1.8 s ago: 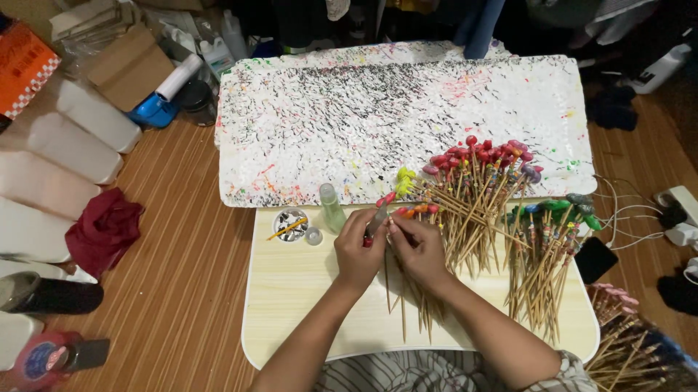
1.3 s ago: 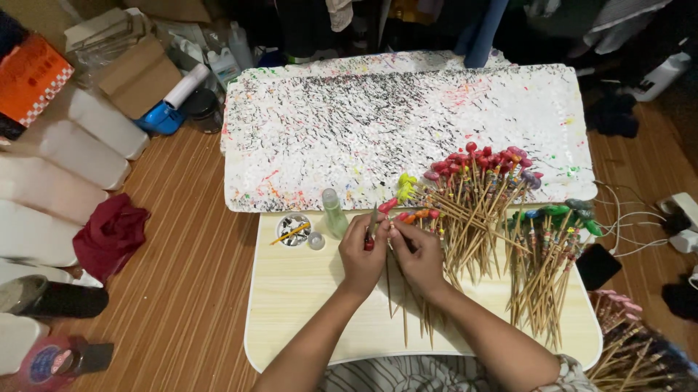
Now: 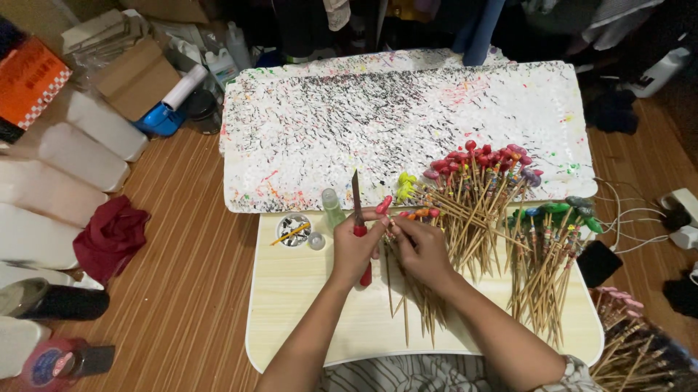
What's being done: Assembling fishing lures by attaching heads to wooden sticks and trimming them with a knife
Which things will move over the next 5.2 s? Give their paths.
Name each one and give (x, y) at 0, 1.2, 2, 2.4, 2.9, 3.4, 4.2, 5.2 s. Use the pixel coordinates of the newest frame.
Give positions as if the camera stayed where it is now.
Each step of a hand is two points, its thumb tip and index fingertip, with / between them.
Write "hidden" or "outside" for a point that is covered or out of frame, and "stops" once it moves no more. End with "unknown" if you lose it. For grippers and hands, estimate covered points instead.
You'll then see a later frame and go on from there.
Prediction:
red-handled knife: (360, 230) (376, 234) (376, 232) (357, 229) (369, 223) (370, 224) (367, 226) (377, 223)
wooden stick with pink-red lure head: (384, 207) (384, 206) (386, 204) (402, 193) (395, 196) (397, 196) (388, 207) (394, 203)
left hand: (387, 221)/(384, 216) (391, 226)/(386, 235) (388, 222)/(390, 227) (380, 217)/(376, 199) (377, 220)/(386, 193) (379, 221)/(389, 195) stops
right hand: (394, 230)/(388, 222) (393, 225)/(394, 221) (391, 222)/(393, 219) (413, 217)/(402, 217) (413, 218)/(403, 219) (414, 219)/(405, 220) (402, 224)/(390, 223) (412, 220)/(399, 226)

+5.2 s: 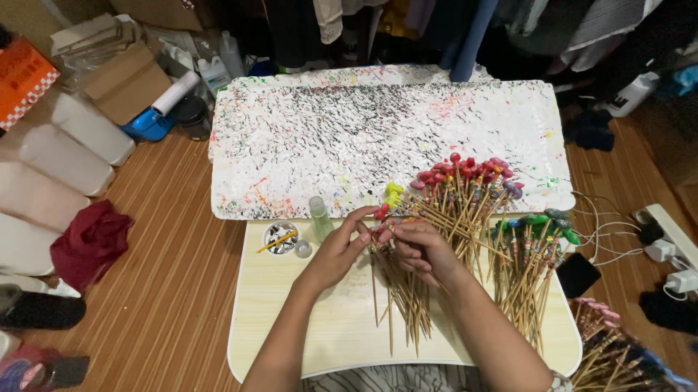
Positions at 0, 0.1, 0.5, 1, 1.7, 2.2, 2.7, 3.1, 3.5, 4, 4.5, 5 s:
red-handled knife: (364, 233) (364, 233) (368, 230) (365, 228) (342, 234) (351, 232) (368, 243) (377, 247) (359, 235) stops
wooden stick with pink-red lure head: (382, 213) (383, 213) (366, 228) (365, 225) (370, 214) (366, 214) (373, 213) (377, 211) (396, 187) (404, 191) hidden hidden
left hand: (368, 232)/(376, 208) (368, 232)/(377, 207) (372, 235)/(368, 221) (370, 231)/(367, 215) (368, 226)/(366, 222) (367, 224)/(364, 224) (377, 229)/(384, 226) (382, 232)/(387, 232) (379, 220)/(378, 223) (372, 220)/(368, 210) stops
right hand: (399, 230)/(386, 236) (399, 231)/(387, 235) (380, 251)/(374, 242) (378, 247)/(374, 240) (386, 231)/(380, 241) (380, 234)/(384, 234) (385, 232)/(390, 237) (376, 229)/(381, 237) (404, 215)/(401, 216) (397, 233)/(400, 221) (391, 267)/(394, 257) (387, 269)/(397, 259)

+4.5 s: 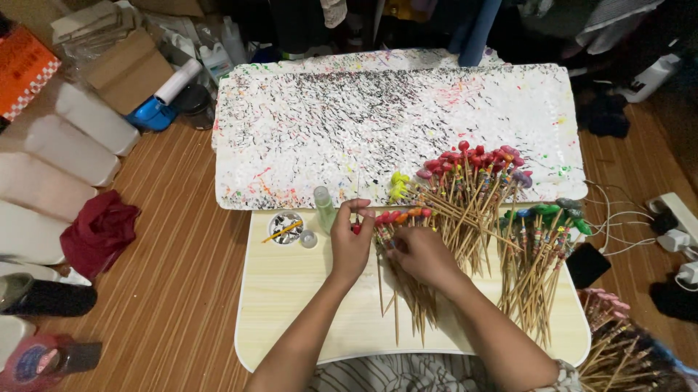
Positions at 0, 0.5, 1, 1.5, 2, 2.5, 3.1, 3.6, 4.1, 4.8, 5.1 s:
red-handled knife: (357, 226) (357, 227) (360, 227) (372, 208) (370, 212) (370, 212) (370, 219) (381, 211) (392, 210) stops
wooden stick with yellow lure head: hidden hidden hidden (401, 182) (411, 176) (412, 177) (419, 169) (449, 162) (416, 188) (409, 196) (408, 197)
left hand: (373, 213)/(371, 204) (373, 214)/(372, 204) (374, 212)/(373, 202) (388, 193)/(385, 185) (384, 198)/(384, 191) (385, 201)/(385, 196) (391, 210)/(388, 204) (388, 202)/(397, 201) (388, 208)/(395, 183) (395, 215)/(402, 195) (394, 215)/(399, 197)
right hand: (394, 258)/(397, 249) (390, 260)/(400, 250) (400, 237)/(403, 232) (407, 202)/(410, 197) (427, 182)/(430, 180) (421, 192)/(427, 188) (421, 186)/(413, 183) (460, 180)/(447, 178) (431, 203)/(418, 204) (422, 217)/(408, 212) (421, 218)/(406, 211)

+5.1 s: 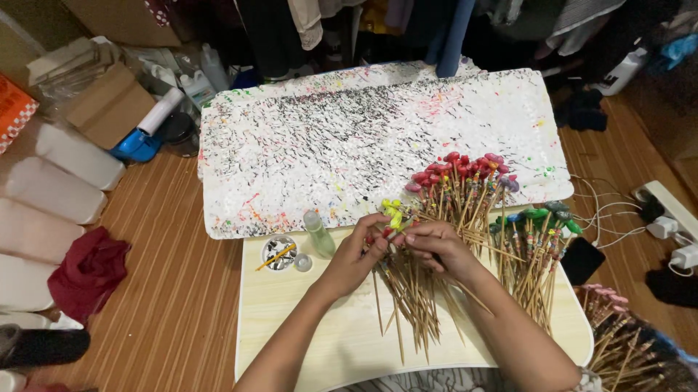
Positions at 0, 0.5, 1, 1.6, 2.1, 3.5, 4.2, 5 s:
wooden stick with yellow lure head: (397, 220) (396, 221) (395, 224) (400, 218) (404, 217) (413, 211) (410, 213) (407, 217)
right hand: (412, 238)/(397, 231) (411, 239)/(396, 236) (407, 243)/(397, 237) (414, 234)/(401, 233) (419, 233)/(410, 238) (427, 229)/(413, 231) (424, 229)/(409, 228) (421, 232)/(411, 236)

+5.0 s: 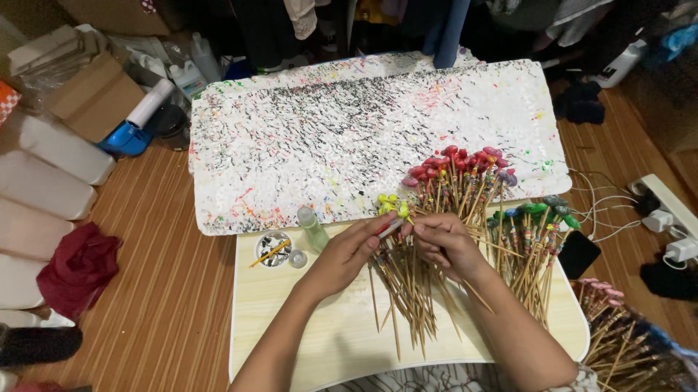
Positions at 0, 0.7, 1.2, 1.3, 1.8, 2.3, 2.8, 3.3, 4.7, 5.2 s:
wooden stick with yellow lure head: (405, 211) (399, 214) (400, 214) (398, 214) (395, 219) (395, 217) (395, 217) (378, 227) (383, 218) (383, 218)
left hand: (377, 235)/(397, 209) (380, 241)/(389, 210) (376, 241)/(388, 212) (377, 242)/(389, 212) (374, 241)/(384, 213) (377, 241)/(384, 213) (377, 237)/(388, 211) (383, 239)/(381, 215) (374, 231)/(389, 204) (376, 235)/(387, 208)
right hand: (419, 227)/(409, 231) (410, 231)/(400, 231) (411, 230)/(401, 228) (407, 230)/(399, 226) (409, 235)/(399, 240) (399, 234)/(391, 236) (406, 234)/(398, 236) (388, 241)/(385, 250) (405, 230)/(391, 226) (402, 231)/(391, 232)

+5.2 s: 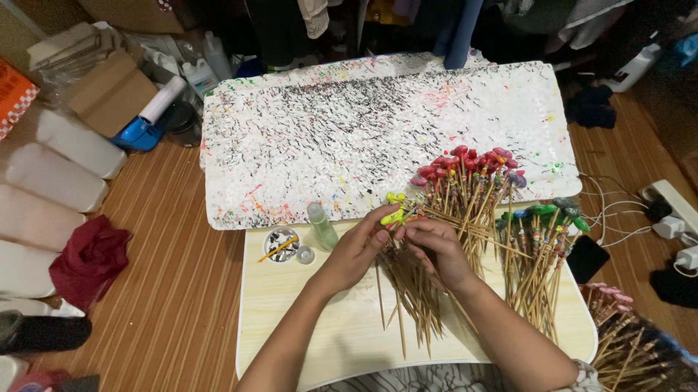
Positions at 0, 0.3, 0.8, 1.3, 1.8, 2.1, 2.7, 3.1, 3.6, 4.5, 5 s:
wooden stick with yellow lure head: (393, 218) (393, 218) (383, 230) (398, 218) (398, 218) (401, 217) (405, 217) (407, 217) (406, 218) (386, 232) (387, 229)
left hand: (386, 234)/(397, 207) (384, 234)/(396, 209) (393, 235)/(385, 225) (382, 230)/(398, 206) (383, 233)/(397, 207) (382, 235)/(396, 207) (387, 231)/(402, 205) (387, 235)/(403, 209) (390, 233)/(403, 207) (395, 242)/(402, 201) (386, 242)/(386, 201)
right hand: (411, 231)/(401, 231) (411, 233)/(400, 230) (394, 252)/(389, 240) (420, 231)/(408, 229) (417, 232)/(403, 229) (416, 233)/(405, 225) (422, 222)/(405, 232) (422, 227)/(411, 237) (422, 228)/(410, 238) (393, 256)/(390, 255) (391, 253)/(387, 247)

